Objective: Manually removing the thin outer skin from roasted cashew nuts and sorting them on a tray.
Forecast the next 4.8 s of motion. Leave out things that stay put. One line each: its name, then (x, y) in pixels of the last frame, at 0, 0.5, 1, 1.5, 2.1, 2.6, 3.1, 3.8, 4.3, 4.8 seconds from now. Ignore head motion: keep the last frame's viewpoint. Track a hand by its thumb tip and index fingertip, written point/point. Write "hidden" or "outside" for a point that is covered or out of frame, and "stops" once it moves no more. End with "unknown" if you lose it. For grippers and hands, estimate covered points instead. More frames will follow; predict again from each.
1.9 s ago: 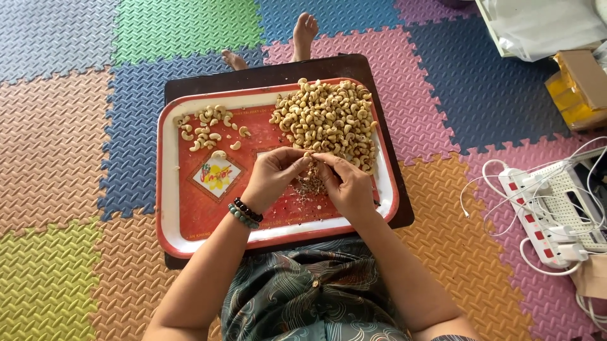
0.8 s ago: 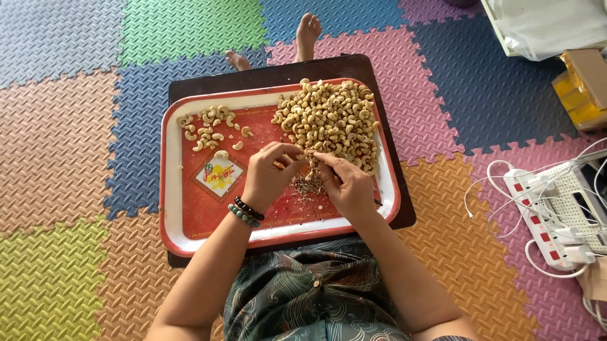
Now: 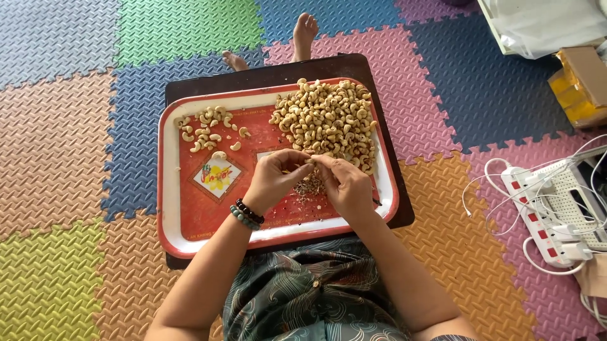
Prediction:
left hand: (310, 167)/(307, 161) (310, 167)/(307, 159) (305, 162)/(311, 148) (309, 164)/(316, 152) (311, 167)/(315, 155) (244, 136)/(248, 119) (300, 169)/(300, 166) (311, 172)/(309, 155) stops
right hand: (320, 166)/(313, 158) (320, 164)/(313, 156) (318, 166)/(314, 157) (319, 169)/(319, 160) (319, 170)/(317, 160) (331, 165)/(327, 156) (329, 166)/(324, 156) (315, 171)/(309, 160) (322, 166)/(316, 158) (317, 171)/(314, 161)

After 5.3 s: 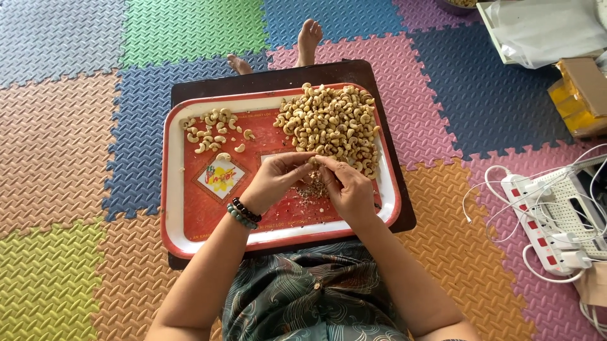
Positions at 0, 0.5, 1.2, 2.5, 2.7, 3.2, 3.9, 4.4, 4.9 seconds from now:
small dark peeling knife: (377, 208) (376, 205) hidden (377, 208) (378, 206) (378, 207) (378, 206) (341, 179) (339, 181)
left hand: (311, 166)/(314, 157) (301, 156)/(312, 157) (307, 169)/(312, 155) (307, 169)/(313, 160) (303, 168)/(311, 161) (304, 162)/(311, 156) (304, 163)/(311, 160) (301, 157)/(307, 146) (303, 160)/(310, 153)

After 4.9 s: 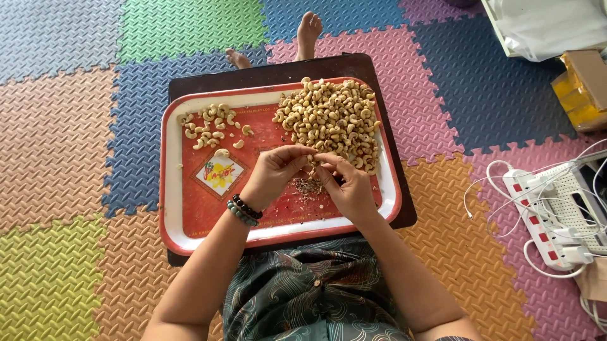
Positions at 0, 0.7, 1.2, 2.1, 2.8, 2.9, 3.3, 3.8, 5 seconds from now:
small dark peeling knife: (339, 178) (377, 199) (379, 198) (377, 205) (380, 200) (379, 200) (376, 202) (375, 201) (341, 180)
left hand: (302, 157)/(309, 150) (302, 159)/(307, 154) (304, 159)/(309, 157) (303, 158)/(306, 147) (304, 162)/(308, 154) (303, 161)/(308, 154) (302, 160)/(310, 154) (301, 163)/(309, 158) (236, 128)/(223, 120)

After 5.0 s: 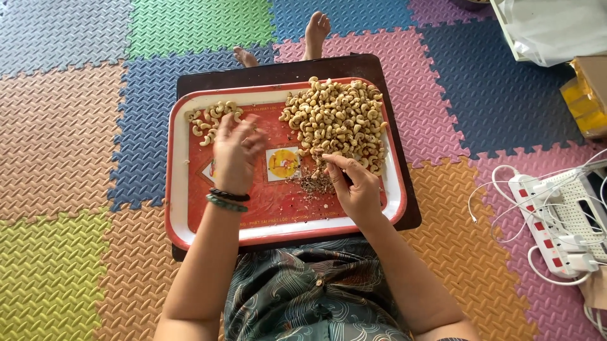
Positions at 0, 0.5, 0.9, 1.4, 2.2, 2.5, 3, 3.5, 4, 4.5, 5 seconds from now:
small dark peeling knife: (347, 178) (350, 175) (347, 176) (347, 176) (344, 179) (344, 178) (384, 198) (347, 176) (384, 199) (345, 179) (344, 178)
cashew nut: hidden (319, 150) (321, 156) (321, 156) (317, 158) stops
left hand: (243, 122)/(230, 114) (316, 156)/(314, 147) (323, 165)/(324, 147) (315, 162)/(318, 146) (318, 168)/(316, 147) (318, 169)/(316, 149) (318, 169)/(317, 157) (317, 166)/(315, 151) (318, 174)/(316, 158) (320, 171)/(317, 152) (319, 172)/(318, 152)
right hand: (330, 164)/(323, 156) (334, 162)/(330, 150) (325, 163)/(321, 151) (326, 164)/(323, 152) (321, 167)/(320, 150) (321, 168)/(320, 152) (321, 167)/(318, 155) (326, 165)/(323, 150) (319, 169)/(316, 155) stops

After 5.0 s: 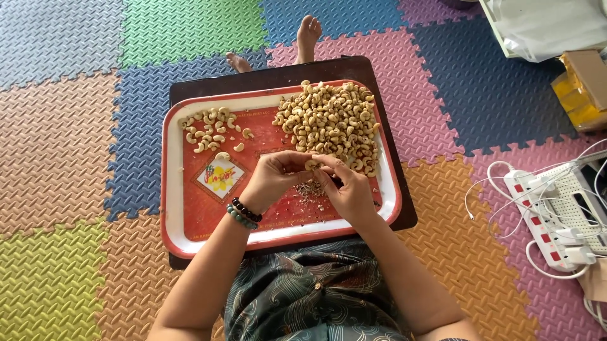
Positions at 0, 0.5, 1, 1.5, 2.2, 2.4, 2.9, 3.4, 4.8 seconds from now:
small dark peeling knife: (337, 181) (378, 201) stops
left hand: (313, 176)/(311, 156) (313, 174)/(312, 161) (303, 160)/(305, 152) (309, 166)/(308, 151) (299, 154)/(305, 148) (301, 158)/(305, 153) (305, 165)/(307, 152) (302, 160)/(305, 145) (303, 165)/(309, 150)

